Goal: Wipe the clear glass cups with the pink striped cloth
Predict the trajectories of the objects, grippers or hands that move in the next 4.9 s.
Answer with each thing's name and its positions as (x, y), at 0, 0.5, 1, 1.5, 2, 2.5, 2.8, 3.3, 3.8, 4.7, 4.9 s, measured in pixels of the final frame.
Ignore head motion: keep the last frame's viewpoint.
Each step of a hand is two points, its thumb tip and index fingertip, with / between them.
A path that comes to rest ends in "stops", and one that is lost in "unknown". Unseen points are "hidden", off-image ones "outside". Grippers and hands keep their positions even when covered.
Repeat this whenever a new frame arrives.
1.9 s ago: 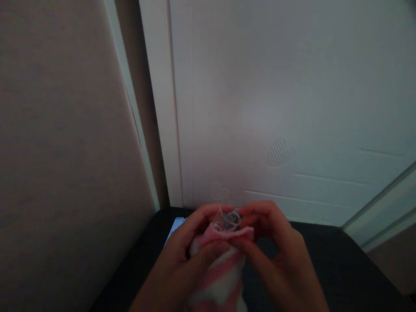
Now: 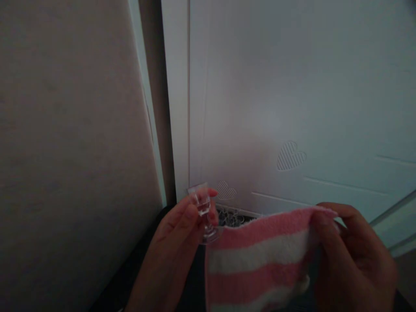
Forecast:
small clear stemmed glass: (204, 211) (230, 221) (222, 227) (224, 224) (227, 246) (239, 270) (246, 275) hidden hidden hidden hidden
pink and white striped cloth: (260, 260) (256, 227) (251, 227) (247, 247) (249, 250) (261, 263) (267, 261) (268, 253) (270, 258) (260, 257) (258, 257)
left hand: (201, 201)/(212, 195) (234, 225)/(237, 213) (241, 227)/(239, 220) (236, 224)/(236, 210) (231, 241)/(240, 226) (234, 264)/(250, 260) (254, 264)/(261, 259) (249, 265)/(275, 257) (248, 260)/(269, 246) (240, 251)/(256, 253) (239, 248)/(252, 246)
right hand: (314, 213)/(311, 218) (283, 214)/(278, 216) (266, 232)/(274, 252) (302, 238)/(269, 271) (247, 237)/(251, 221) (268, 234)/(250, 231) (266, 223)/(253, 226) (276, 224)/(263, 218) (284, 218)/(267, 221) (252, 247)/(275, 203) (253, 252)/(269, 208)

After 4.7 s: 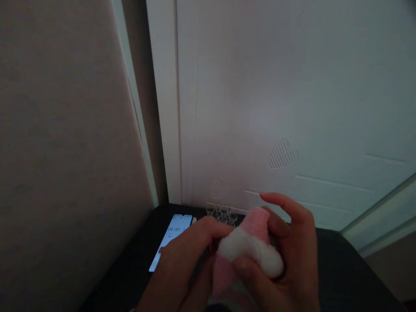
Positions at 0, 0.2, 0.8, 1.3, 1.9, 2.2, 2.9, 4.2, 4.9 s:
small clear stemmed glass: hidden hidden (218, 238) (211, 233) (220, 230) (222, 230) (221, 235) (199, 233) (227, 253)
pink and white striped cloth: (246, 256) (243, 257) (244, 245) (234, 248) (256, 255) (261, 246) (255, 250) (249, 259) (267, 250)
left hand: (226, 250)/(242, 252) (225, 247)/(239, 245) (227, 237)/(240, 217) (211, 233)/(224, 224) (214, 231)/(215, 235) (215, 232)/(215, 233) (218, 238)/(227, 228) (207, 236)/(216, 223) (229, 251)/(242, 259)
right hand: (238, 246)/(263, 200) (239, 251)/(256, 205) (238, 228)/(252, 198) (235, 238)/(233, 217) (271, 218)/(258, 211) (269, 215)/(270, 196) (251, 236)/(250, 240) (264, 231)/(272, 230) (254, 232)/(268, 240)

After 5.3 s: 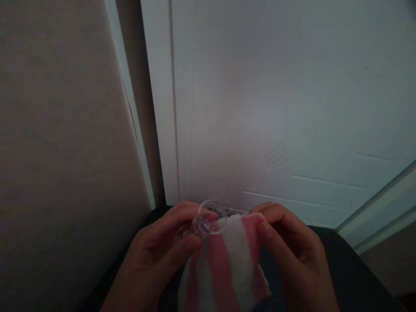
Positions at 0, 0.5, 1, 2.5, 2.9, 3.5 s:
small clear stemmed glass: (204, 224) (222, 243) (220, 247) (229, 253) (220, 272) (216, 261)
pink and white striped cloth: (226, 262) (247, 263) (247, 263) (238, 277) (226, 271) (225, 280)
left hand: (208, 229)/(217, 226) (230, 250)/(231, 228) (223, 253)/(229, 235) (215, 256)/(224, 242) (200, 262)/(201, 275) (189, 241)/(203, 256)
right hand: (256, 222)/(256, 240) (257, 213)/(256, 231) (271, 211)/(262, 235) (242, 240)/(243, 249) (232, 257)/(232, 265) (229, 246)/(231, 257)

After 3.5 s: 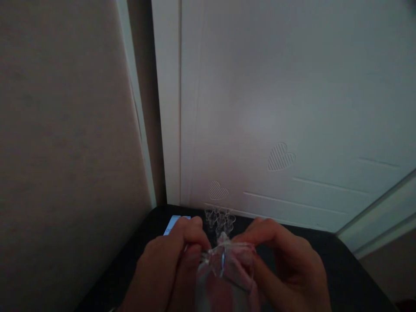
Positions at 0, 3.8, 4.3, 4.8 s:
pink and white striped cloth: (231, 282) (249, 266) (249, 266) (250, 272)
right hand: (234, 248)/(236, 260) (250, 249)/(253, 259) stops

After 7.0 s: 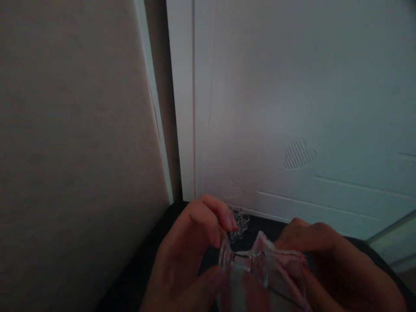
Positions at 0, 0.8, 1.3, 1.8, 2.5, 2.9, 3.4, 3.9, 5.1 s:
pink and white striped cloth: (268, 279) (275, 279) (274, 281) (273, 284) (279, 283) (280, 281) (279, 281) (278, 282) (269, 283)
left hand: (233, 267)/(221, 252) (260, 275)/(254, 262) (258, 267)/(259, 260) (256, 268)/(263, 263) (267, 283)/(263, 266) (244, 274)/(266, 263) (247, 271)/(265, 262) (256, 276)/(268, 265) (249, 263)/(257, 247)

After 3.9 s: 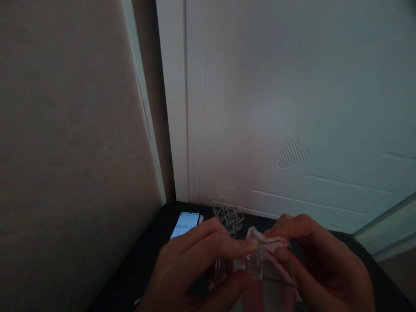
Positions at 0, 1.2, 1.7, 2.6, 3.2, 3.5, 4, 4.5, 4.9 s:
small clear stemmed glass: (256, 264) (247, 257) (245, 253) (235, 238) (233, 236) (220, 214) (226, 213) (231, 223) (230, 217)
pink and white striped cloth: (268, 276) (259, 278) (259, 277) (255, 272) (270, 270) (270, 263) (262, 267) (267, 274) (265, 274)
left hand: (247, 272)/(258, 260) (240, 259)/(248, 243) (247, 259)/(238, 261) (237, 246)/(226, 254) (225, 238)/(225, 272) (219, 216)/(219, 248) (219, 220)/(223, 221) (225, 238)/(229, 264) (235, 237)/(246, 238)
right hand: (270, 247)/(269, 254) (266, 247)/(264, 251) (269, 244)/(270, 257) (257, 247)/(258, 248) (297, 233)/(296, 237) (287, 227)/(285, 229) (294, 224)/(288, 227) (263, 224)/(261, 232) (267, 224)/(272, 230)

